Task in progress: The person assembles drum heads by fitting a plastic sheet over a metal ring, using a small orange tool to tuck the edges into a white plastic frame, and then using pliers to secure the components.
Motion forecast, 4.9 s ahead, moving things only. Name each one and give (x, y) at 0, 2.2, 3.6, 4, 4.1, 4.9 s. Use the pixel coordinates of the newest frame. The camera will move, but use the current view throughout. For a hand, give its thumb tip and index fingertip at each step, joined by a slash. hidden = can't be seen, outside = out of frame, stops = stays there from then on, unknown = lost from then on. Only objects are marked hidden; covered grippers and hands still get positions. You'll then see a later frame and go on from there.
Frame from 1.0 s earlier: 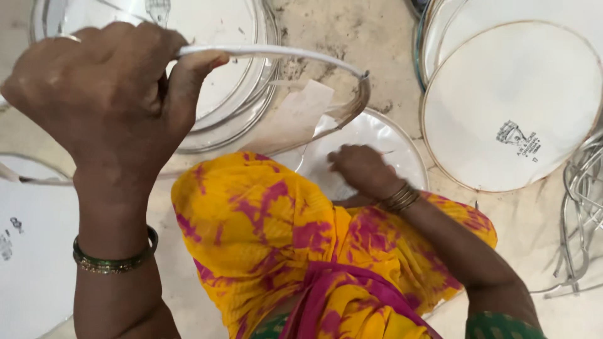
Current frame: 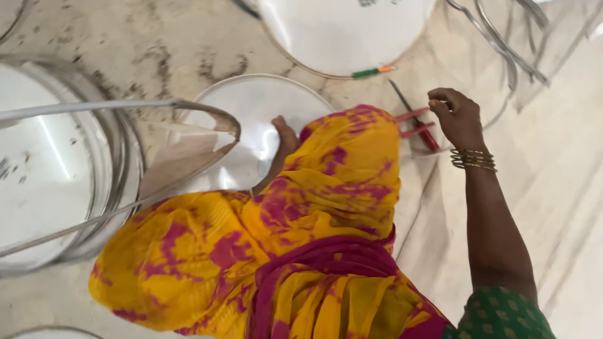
metal ring with torn plastic sheet: (94, 165) hidden (155, 51) (149, 49) (147, 48) (134, 44)
red-handled pliers: (407, 124) (300, 162) (259, 133) (245, 140) (242, 137) (254, 139)
right hand: (429, 102)/(429, 93) (331, 189)/(287, 167) (248, 146)/(228, 132) (249, 150)/(231, 144) (249, 151)/(231, 146) (255, 156)/(236, 142)

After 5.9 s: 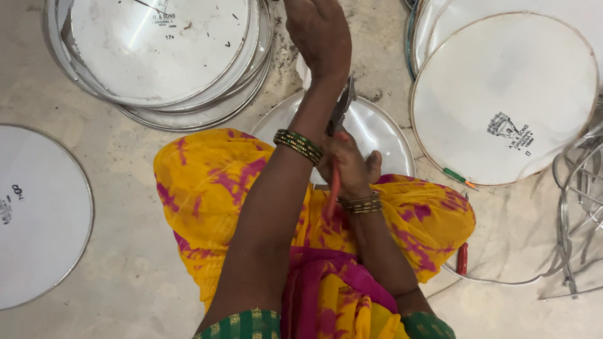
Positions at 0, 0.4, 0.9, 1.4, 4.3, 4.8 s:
metal ring with torn plastic sheet: (303, 57) (296, 38) (288, 47) (334, 52) hidden hidden
red-handled pliers: (338, 137) (320, 215) (340, 185) (455, 189) (496, 67) (501, 52)
left hand: outside outside outside/(219, 8) outside unknown
right hand: (325, 133)/(321, 131) (305, 223)/(294, 218) (321, 195)/(319, 172) (440, 186)/(440, 176) (445, 95)/(481, 69) (472, 76)/(519, 29)

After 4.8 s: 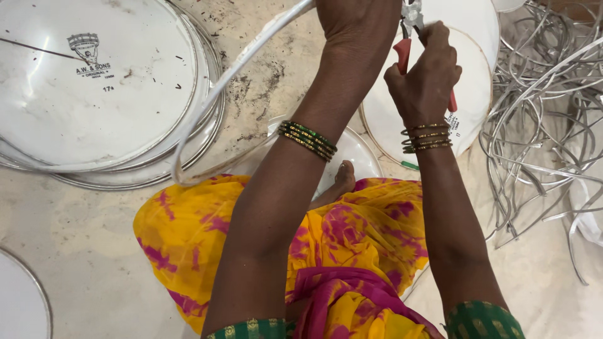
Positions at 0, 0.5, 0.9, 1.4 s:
red-handled pliers: (416, 47) (443, 31) (475, 41) (463, 51)
right hand: (399, 69)/(426, 27) (427, 58)/(440, 2) (472, 78)/(471, 22) (454, 85)/(458, 32)

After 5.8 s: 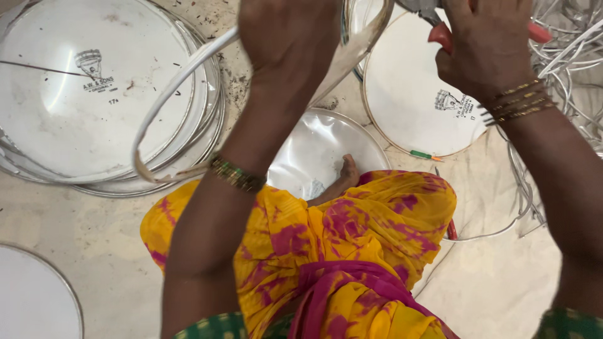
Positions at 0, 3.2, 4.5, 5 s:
metal ring with torn plastic sheet: (264, 80) (257, 70) (259, 88) (253, 96)
red-handled pliers: (457, 21) (332, 217) (300, 187) (297, 190)
left hand: outside/(316, 5) outside (235, 21)/(253, 52) (248, 26)/(255, 66)
right hand: (448, 40)/(454, 7) (338, 233)/(336, 227) (316, 203)/(312, 202) (316, 210)/(310, 202)

